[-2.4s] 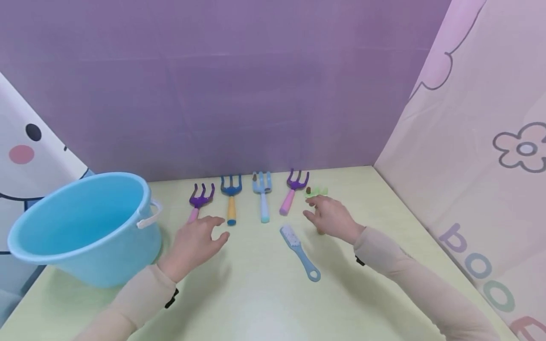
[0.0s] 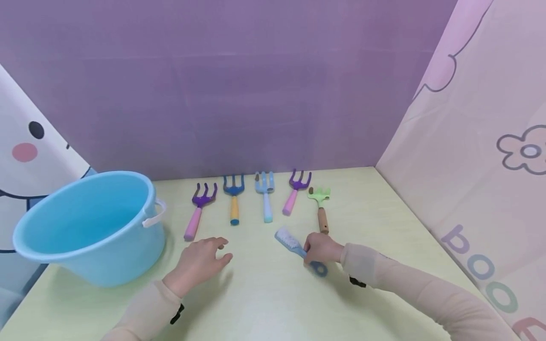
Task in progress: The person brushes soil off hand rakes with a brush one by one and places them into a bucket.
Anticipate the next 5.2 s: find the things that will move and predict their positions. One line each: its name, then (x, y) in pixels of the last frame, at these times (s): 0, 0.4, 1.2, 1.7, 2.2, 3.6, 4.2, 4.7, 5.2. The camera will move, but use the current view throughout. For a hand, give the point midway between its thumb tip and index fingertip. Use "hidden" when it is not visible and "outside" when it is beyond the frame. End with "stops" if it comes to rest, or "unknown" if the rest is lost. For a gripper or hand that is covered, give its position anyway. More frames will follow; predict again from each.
blue scrub brush with white bristles: (299, 249) (298, 250) (296, 249) (295, 249) (295, 246) (293, 223) (292, 216) (290, 220) (290, 221)
left hand: (227, 250) (227, 251) (224, 253) (223, 255) (222, 258) (221, 260) (219, 258) (211, 245) (201, 217)
right hand: (303, 259) (303, 259) (303, 257) (301, 258) (298, 257) (292, 230) stops

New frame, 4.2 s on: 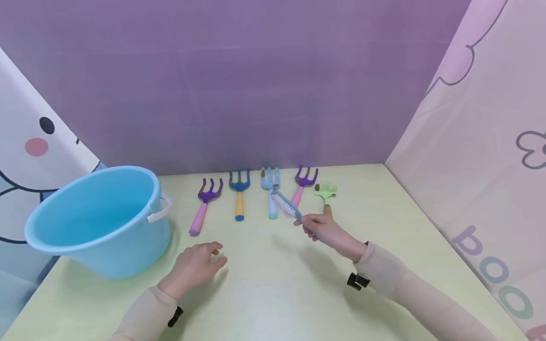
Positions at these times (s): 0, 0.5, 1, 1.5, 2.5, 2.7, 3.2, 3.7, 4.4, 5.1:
purple hand rake with pink handle: (205, 204) (205, 204) (205, 204) (205, 203) (205, 203) (205, 203) (206, 200) (214, 196) (231, 203) (241, 215)
left hand: (223, 254) (215, 241) (205, 213) (198, 216) (200, 207) (199, 207) (200, 204) (209, 202) (224, 211) (231, 224)

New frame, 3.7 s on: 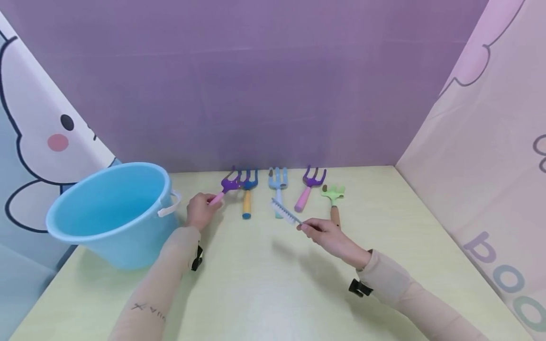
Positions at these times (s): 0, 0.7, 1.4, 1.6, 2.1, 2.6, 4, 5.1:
blue scrub brush with white bristles: (296, 219) (299, 213) (295, 209) (295, 207) (291, 202) (287, 201) (281, 205) (287, 197)
purple hand rake with pink handle: (222, 194) (238, 201) (247, 213) stops
left hand: (217, 199) (231, 208) (238, 222) stops
right hand: (300, 229) (302, 225) (299, 219) (299, 216) (294, 209) (291, 208) (284, 214) (291, 204)

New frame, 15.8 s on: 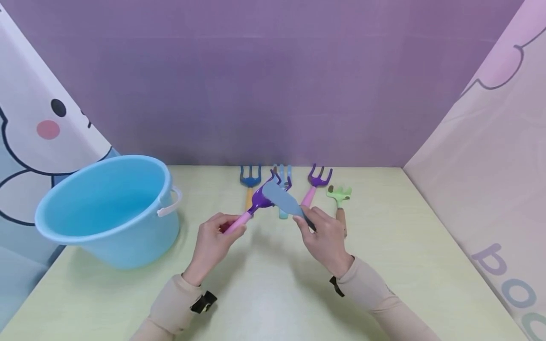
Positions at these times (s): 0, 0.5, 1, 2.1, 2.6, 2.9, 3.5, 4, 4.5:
blue scrub brush with white bristles: (293, 207) (295, 199) (290, 204) (277, 206) (276, 211) (278, 210) (286, 200) stops
left hand: (242, 224) (247, 226) (252, 227) stops
right hand: (295, 214) (296, 207) (291, 209) (279, 212) (279, 218) (281, 217) (288, 204) stops

